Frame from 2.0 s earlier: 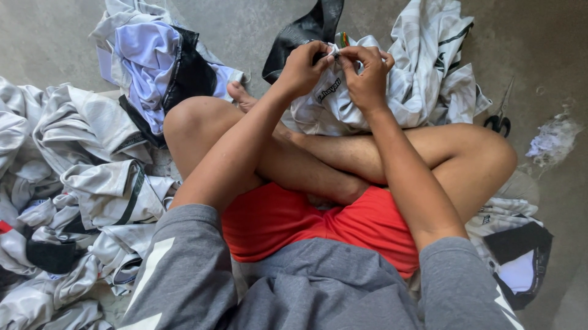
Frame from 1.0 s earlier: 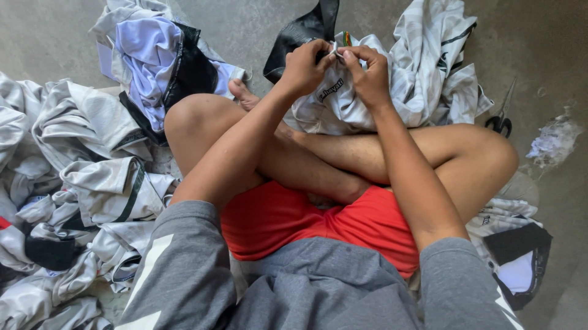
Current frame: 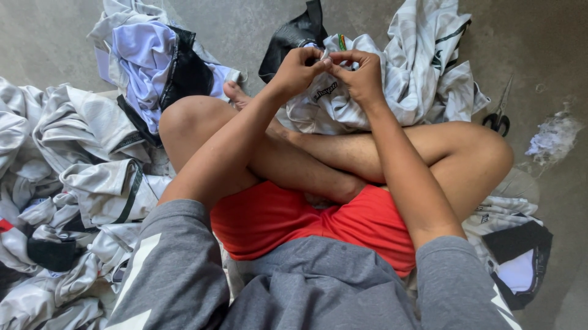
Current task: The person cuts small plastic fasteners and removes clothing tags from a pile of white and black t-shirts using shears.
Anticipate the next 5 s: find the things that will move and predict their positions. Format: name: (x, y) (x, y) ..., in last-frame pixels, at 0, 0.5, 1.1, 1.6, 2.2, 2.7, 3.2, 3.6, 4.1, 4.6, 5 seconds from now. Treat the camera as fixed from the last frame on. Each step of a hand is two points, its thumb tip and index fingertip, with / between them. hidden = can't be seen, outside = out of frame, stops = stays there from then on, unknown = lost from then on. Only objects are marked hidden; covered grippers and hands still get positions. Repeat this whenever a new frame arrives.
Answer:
white polo shirt with black collar: (379, 72) (377, 73) (378, 74) (377, 73) (376, 71) (377, 72) (377, 73) (378, 74) (373, 74) (374, 74) (367, 77)
left hand: (332, 60)/(327, 68) (328, 60)/(330, 61) (332, 61)/(330, 55) (332, 55)/(327, 64) (328, 54)/(325, 61) (329, 55)/(328, 65) (329, 53)/(325, 62) (331, 52)/(325, 60) (328, 51)/(324, 60) (330, 49)/(318, 49) (317, 54)/(301, 60)
right hand: (323, 63)/(328, 56) (334, 58)/(334, 53) (336, 62)/(335, 54) (336, 55)/(336, 52) (334, 56)/(332, 52) (333, 58)/(336, 49) (335, 57)/(342, 48) (338, 55)/(335, 46) (344, 49)/(336, 47) (348, 43)/(342, 43) (354, 94)/(376, 54)

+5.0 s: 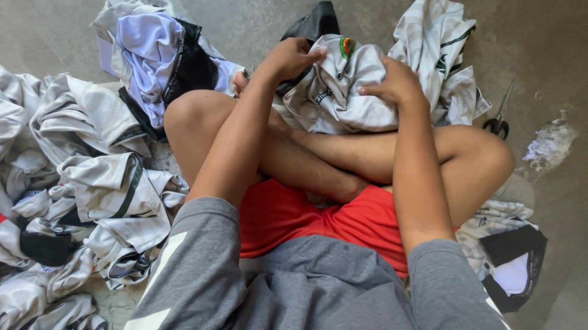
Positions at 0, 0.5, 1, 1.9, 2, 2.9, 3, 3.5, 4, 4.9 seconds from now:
white polo shirt with black collar: (372, 78) (372, 44) (370, 32) (350, 33) (347, 34) (341, 66) (338, 65) (349, 75) (348, 78) (360, 83)
left hand: (324, 53)/(307, 59) (309, 25)/(289, 25) (305, 43)/(300, 48) (283, 62)/(259, 41) (289, 53)/(276, 45) (296, 39)/(289, 43) (294, 28)/(287, 18) (285, 44)/(276, 41) (331, 15)/(316, 14) (329, 6)/(323, 17)
right hand: (358, 94)/(381, 55) (405, 40)/(394, 35) (396, 70)/(409, 47) (370, 104)/(391, 57) (381, 94)/(385, 83) (353, 97)/(375, 59) (374, 74)/(375, 56) (398, 82)/(405, 76) (392, 7)/outside (431, 45)/(440, 74)

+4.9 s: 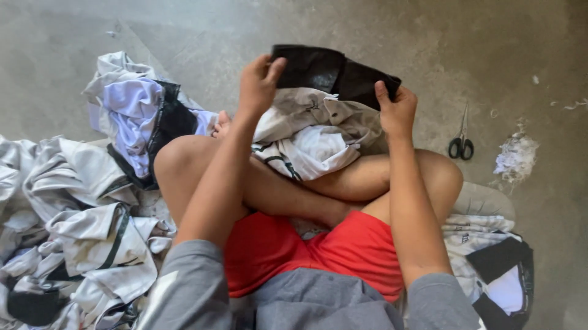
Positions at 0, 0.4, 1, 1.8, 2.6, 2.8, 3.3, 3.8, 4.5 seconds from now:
white polo shirt with black collar: (322, 119) (319, 121) (320, 126) (310, 133) (310, 126) (309, 127) (312, 125) (311, 127) (316, 125)
left hand: (282, 60)/(279, 69) (288, 69)/(279, 79) (298, 87)/(298, 66) (318, 104)/(318, 96) (291, 102)/(280, 104) (305, 89)/(302, 89) (285, 85)/(287, 86) (296, 84)/(300, 92) (298, 74)/(300, 80)
right hand: (379, 82)/(392, 105) (362, 95)/(376, 108) (381, 91)/(393, 74) (325, 109)/(331, 94) (292, 140)/(296, 137) (327, 114)/(339, 87) (376, 84)/(378, 85) (368, 84)/(372, 88) (384, 97)/(377, 90)

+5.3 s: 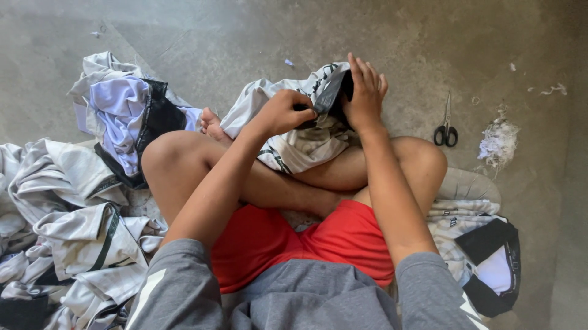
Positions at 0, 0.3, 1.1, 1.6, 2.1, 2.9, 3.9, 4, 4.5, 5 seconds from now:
white polo shirt with black collar: (299, 121) (298, 122) (301, 117) (303, 107) (305, 120) (304, 89) (314, 64) (315, 70) (346, 105) (332, 20)
left hand: (312, 114)/(308, 120) (288, 71)/(289, 75) (279, 67)/(249, 53) (256, 63)/(254, 76) (282, 98)/(269, 80) (286, 97)/(273, 91) (197, 47)/(192, 29) (237, 67)/(220, 52) (216, 62)/(231, 53) outside
right hand: (341, 91)/(352, 57) (360, 79)/(357, 80) (332, 120)/(354, 86) (361, 82)/(362, 87) (339, 108)/(353, 82) (316, 145)/(317, 122) (366, 100)/(381, 78) (369, 93)/(368, 86) (417, 105)/(412, 106) outside

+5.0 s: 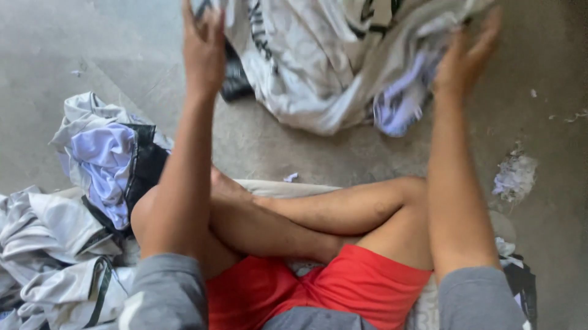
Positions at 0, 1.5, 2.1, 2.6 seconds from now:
white polo shirt with black collar: (331, 55) (349, 37) (334, 44) (337, 66)
left hand: (220, 13)/outside (284, 100)/(282, 62) (303, 120)/(301, 107) (265, 134)/(255, 134)
right hand: (459, 29)/(498, 13) (327, 112)/(326, 86) (331, 116)/(331, 78) (315, 154)/(327, 143)

